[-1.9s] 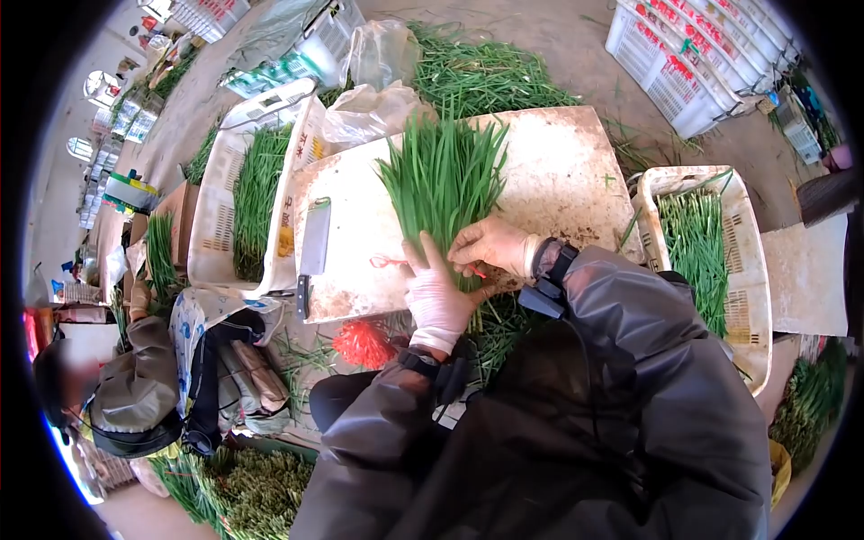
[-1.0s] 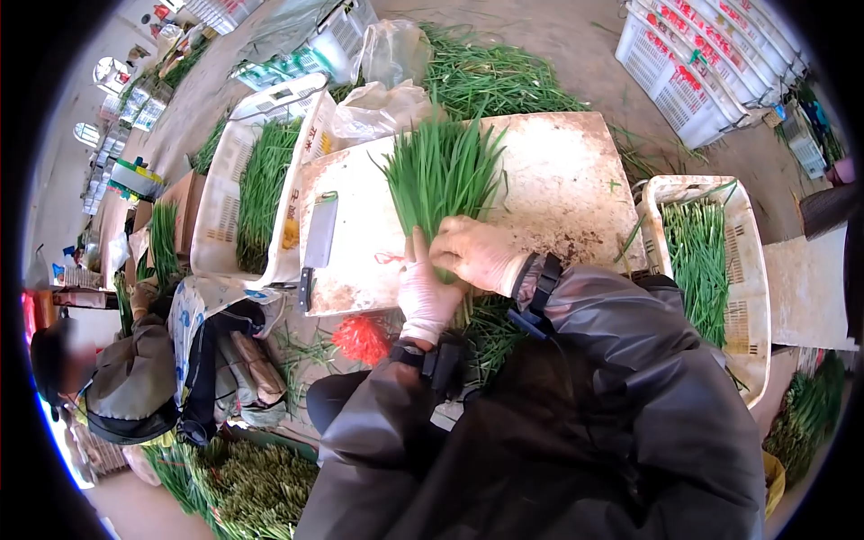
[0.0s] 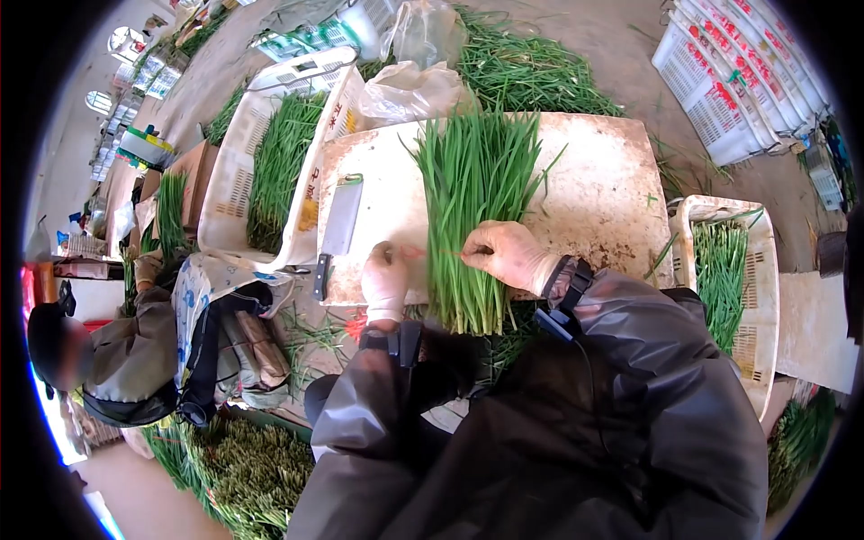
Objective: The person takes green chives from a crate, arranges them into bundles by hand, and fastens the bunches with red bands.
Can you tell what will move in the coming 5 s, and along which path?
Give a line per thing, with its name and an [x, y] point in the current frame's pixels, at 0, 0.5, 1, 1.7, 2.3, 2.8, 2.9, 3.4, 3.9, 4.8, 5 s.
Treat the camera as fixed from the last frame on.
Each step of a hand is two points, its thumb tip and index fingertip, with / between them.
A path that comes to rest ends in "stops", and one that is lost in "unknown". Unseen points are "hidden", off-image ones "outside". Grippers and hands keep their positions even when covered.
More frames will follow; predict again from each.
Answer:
red tie band: [459, 254] [457, 247] [482, 249] [478, 252] [484, 251] [489, 251] [490, 249] [503, 254] [511, 256] [491, 252] [463, 247]
left hand: [397, 252]/[388, 247] [427, 252]/[425, 252] [478, 265]/[472, 260] [477, 264]/[474, 249] [478, 249]/[476, 250] [493, 262]/[495, 228] [491, 264]/[495, 238] [482, 265]/[482, 250] [495, 258]/[498, 253] [496, 264]/[443, 231] [490, 275]/[428, 227]
right hand: [467, 261]/[470, 254] [467, 256]/[472, 250] [492, 258]/[494, 253] [490, 261]/[491, 255] [489, 261]/[485, 247] [502, 250]/[501, 246] [502, 250]/[501, 248] [530, 254]/[530, 244] [528, 236]/[526, 246] [534, 208]/[514, 225] [504, 216]/[484, 219]

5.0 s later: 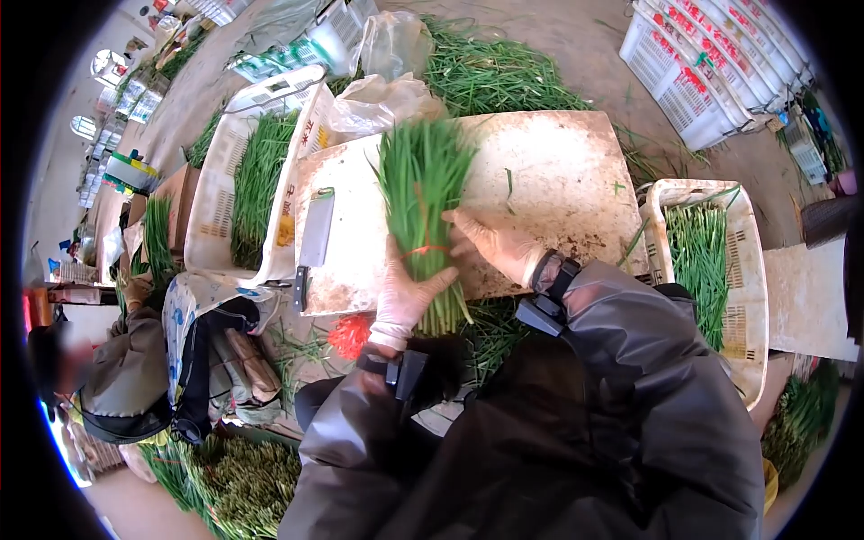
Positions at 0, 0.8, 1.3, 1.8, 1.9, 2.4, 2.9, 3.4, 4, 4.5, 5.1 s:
bunch of green chives: [423, 220] [402, 222] [407, 225] [411, 233] [408, 233] [440, 253] [439, 273] [369, 174] [405, 269] [425, 295] [411, 192]
red tie band: [427, 248] [411, 254] [417, 250] [441, 268] [442, 274] [461, 277] [471, 300] [474, 284] hidden hidden [446, 239]
left hand: [454, 273]/[393, 232] [428, 270]/[371, 252] [375, 243]/[380, 250] [423, 252]/[416, 247] [429, 257]/[419, 248] [422, 277]/[435, 273] [452, 307]/[463, 293] [452, 297]/[431, 251] [458, 320]/[459, 293] [452, 316]/[453, 292] [449, 271]/[449, 247]
right hand: [459, 214]/[445, 220] [444, 296]/[450, 292] [440, 262]/[449, 249] [438, 304]/[459, 254] [438, 314]/[461, 263] [462, 309]/[458, 284] [464, 338]/[459, 310] [449, 319]/[446, 195] [472, 275]/[450, 253] [459, 272]/[442, 255] [448, 252]/[444, 215]

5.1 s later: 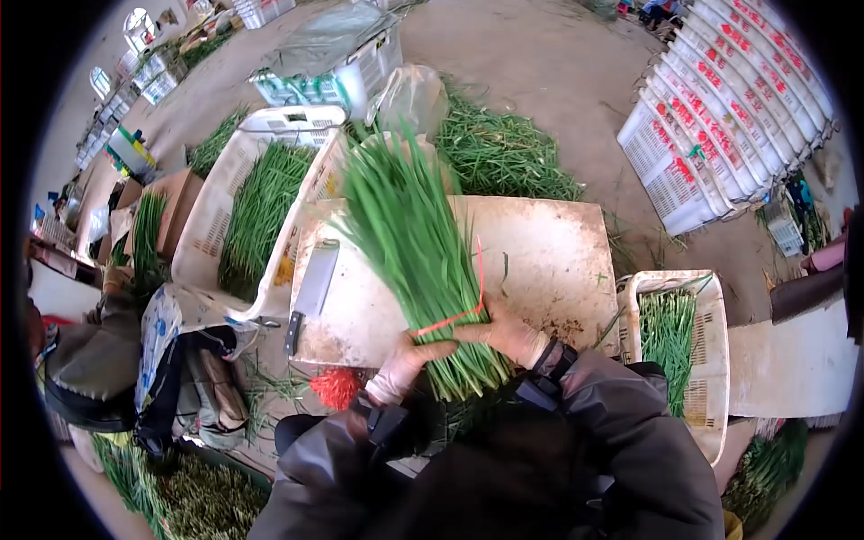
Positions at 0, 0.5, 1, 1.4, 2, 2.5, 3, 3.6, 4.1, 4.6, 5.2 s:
bunch of green chives: [425, 270] [436, 295] [433, 289] [417, 298] [418, 327] [402, 331] [380, 317] [384, 323] [391, 324] [394, 332] [408, 337]
red tie band: [452, 319] [457, 330] [462, 309] [476, 319] [447, 363] [437, 379] [439, 358] [460, 308] [454, 313] [461, 331] [455, 375]
left hand: [452, 348]/[451, 324] [444, 345]/[451, 341] [446, 348]/[450, 347] [449, 352]/[456, 309] [467, 335]/[470, 315] [476, 330]/[491, 303] [448, 300]/[451, 270] [478, 338]/[469, 285] [461, 335]/[458, 315] [476, 350]/[482, 317] [479, 348]/[485, 328]
right hand: [455, 332]/[452, 296] [480, 313]/[487, 300] [476, 285]/[472, 293] [460, 369]/[464, 365] [456, 380]/[460, 379] [454, 389]/[462, 399] [452, 363]/[466, 372] [468, 309]/[472, 326] [461, 319]/[471, 335] [468, 343]/[474, 362] [457, 383]/[464, 388]

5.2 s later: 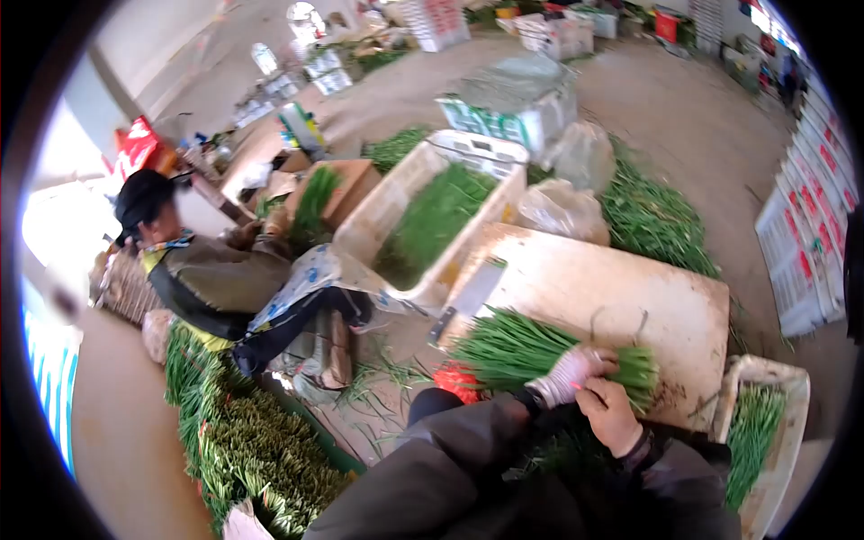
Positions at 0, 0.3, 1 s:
bunch of green chives: [547, 354] [558, 357] [562, 362]
red tie band: [581, 387] [604, 372] [602, 387]
left hand: [601, 380]/[611, 364] [605, 391]/[618, 338] [598, 380]/[610, 346]
right hand: [580, 394]/[584, 400] [623, 402]/[652, 336] [672, 391]/[672, 352]

